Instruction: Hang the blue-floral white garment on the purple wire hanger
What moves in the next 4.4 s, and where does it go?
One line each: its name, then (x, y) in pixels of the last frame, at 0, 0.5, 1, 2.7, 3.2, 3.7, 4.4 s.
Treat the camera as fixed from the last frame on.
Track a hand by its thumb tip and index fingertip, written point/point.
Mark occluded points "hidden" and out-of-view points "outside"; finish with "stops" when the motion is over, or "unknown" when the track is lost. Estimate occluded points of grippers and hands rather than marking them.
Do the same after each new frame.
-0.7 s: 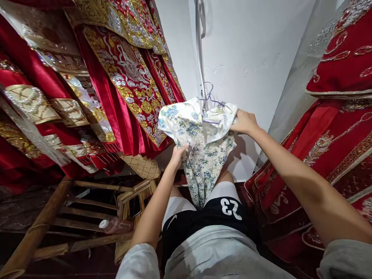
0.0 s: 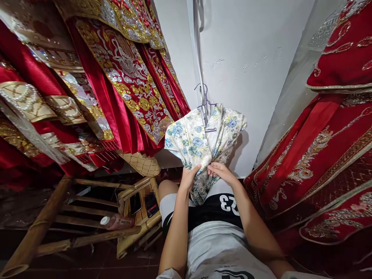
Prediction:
blue-floral white garment: (205, 147) (205, 147) (210, 140) (209, 145) (210, 176) (210, 168) (201, 163)
left hand: (201, 164)/(194, 155) (197, 164)/(189, 158) (211, 171)/(213, 170) (177, 151)/(177, 151) (212, 152)/(212, 158) (214, 147)/(213, 134) (186, 160)/(175, 160)
right hand: (208, 166)/(209, 171) (213, 163)/(215, 171) (211, 165)/(212, 170) (212, 155)/(211, 162) (210, 146)/(202, 158) (207, 139)/(205, 145) (219, 134)/(215, 131)

